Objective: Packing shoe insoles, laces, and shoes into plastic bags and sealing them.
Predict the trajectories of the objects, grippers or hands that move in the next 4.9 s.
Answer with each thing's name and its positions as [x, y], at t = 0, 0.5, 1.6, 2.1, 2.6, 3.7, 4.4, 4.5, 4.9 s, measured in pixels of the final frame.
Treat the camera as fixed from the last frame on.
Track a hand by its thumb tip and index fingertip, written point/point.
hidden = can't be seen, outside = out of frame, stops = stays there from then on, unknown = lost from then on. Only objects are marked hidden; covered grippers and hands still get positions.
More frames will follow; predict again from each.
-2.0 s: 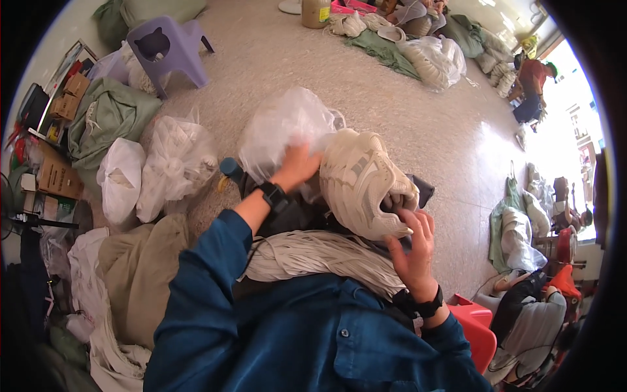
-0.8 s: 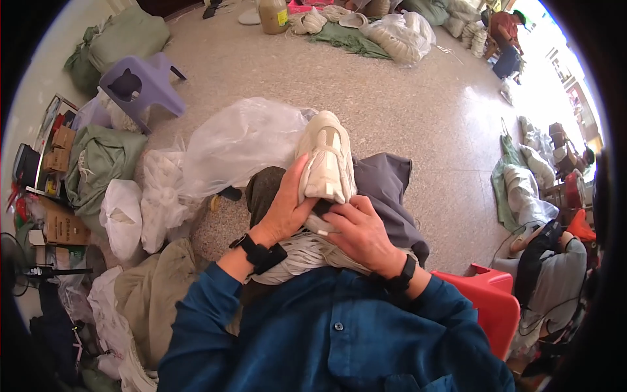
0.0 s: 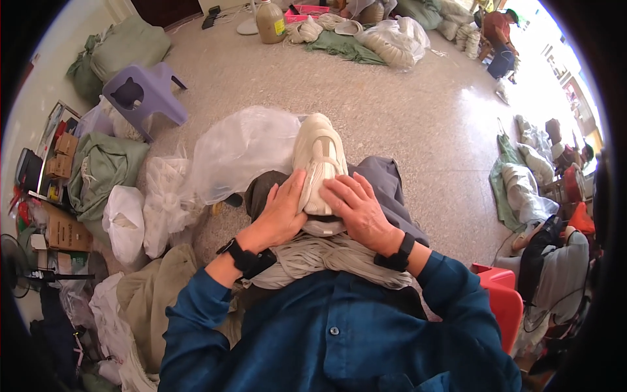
stack of cream shoe uppers: [319, 169] [317, 163] [328, 177] [311, 174] [315, 186] stops
blue thermos bottle: [233, 200] hidden hidden [185, 207] [231, 218] [269, 324] outside outside outside
blue thermos lid: hidden hidden hidden [171, 209] [224, 197] [371, 234] hidden hidden hidden
left hand: [303, 213]/[300, 172] [316, 213]/[300, 176] [239, 194]/[228, 188] [184, 216]/[166, 194] [243, 219]/[210, 169] [272, 362]/[275, 299] unknown
right hand: [342, 210]/[323, 188] [341, 214]/[323, 197] [358, 204]/[350, 180] [348, 203]/[331, 172] [295, 204]/[278, 176] [396, 288]/[370, 152] [377, 271]/[376, 222] stops

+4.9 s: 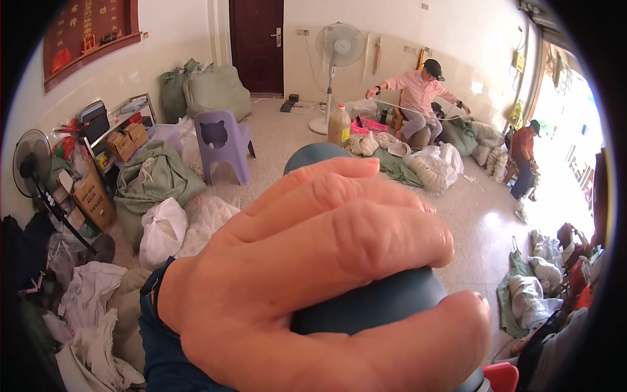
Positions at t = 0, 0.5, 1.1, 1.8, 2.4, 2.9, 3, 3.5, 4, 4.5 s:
stack of cream shoe uppers: [370, 242] [370, 242] [370, 242] [370, 242] [370, 242] [370, 242] [370, 242] [370, 242] [358, 255] [357, 250]
blue thermos bottle: [364, 284] [345, 296] [346, 285] [327, 298] [307, 284] [301, 259] [296, 254] [269, 274] [229, 271] [237, 289]
blue thermos lid: hidden hidden [411, 242] [365, 259] [336, 243] [316, 240] [313, 240] [268, 247] [216, 251] [225, 285]
left hand: [395, 345]/[388, 339] [407, 348]/[394, 338] [339, 334]/[363, 265] [324, 324]/[356, 289] [332, 299]/[335, 255] [313, 273]/[301, 234] [308, 270]/[296, 231] [267, 272]/[254, 242] [232, 256]/[216, 248] [235, 287]/[219, 282]
right hand: [400, 300]/[400, 274] [400, 296]/[400, 267] [418, 289]/[409, 195] [381, 288]/[350, 233] [343, 268]/[327, 222] [322, 260]/[315, 216] [312, 257]/[315, 217] [279, 277]/[285, 240] [374, 277]/[379, 249] [370, 287]/[380, 251]

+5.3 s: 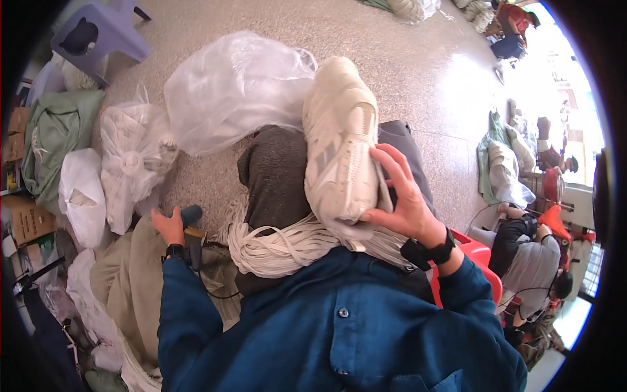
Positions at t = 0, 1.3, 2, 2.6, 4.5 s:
stack of cream shoe uppers: [342, 145] [375, 179] [375, 179] [375, 179] hidden
bundle of cream shoelaces: [299, 245] [326, 237] [322, 262] [354, 276] [453, 277]
left hand: [173, 207]/[154, 208] [280, 266]/[276, 210] [275, 301]/[285, 270] [356, 390]/[375, 330] unknown
right hand: [365, 216]/[374, 150] [383, 255]/[387, 223] [391, 278]/[391, 260] [327, 295]/[318, 259] [470, 251]/[482, 232]

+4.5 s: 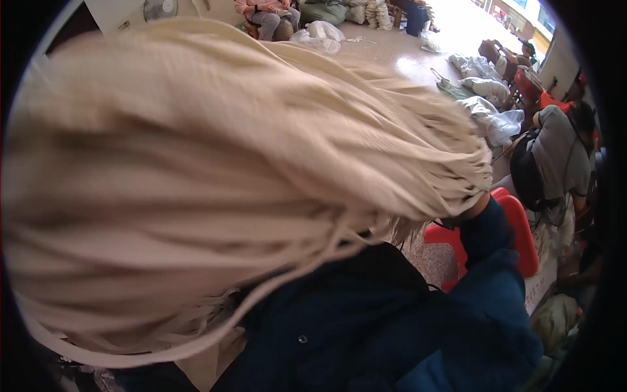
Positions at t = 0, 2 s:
bundle of cream shoelaces: [245, 167] [287, 116]
left hand: [190, 210]/[188, 142] [304, 73]/[314, 78]
right hand: [398, 176]/[391, 154] [297, 133]/[334, 66]

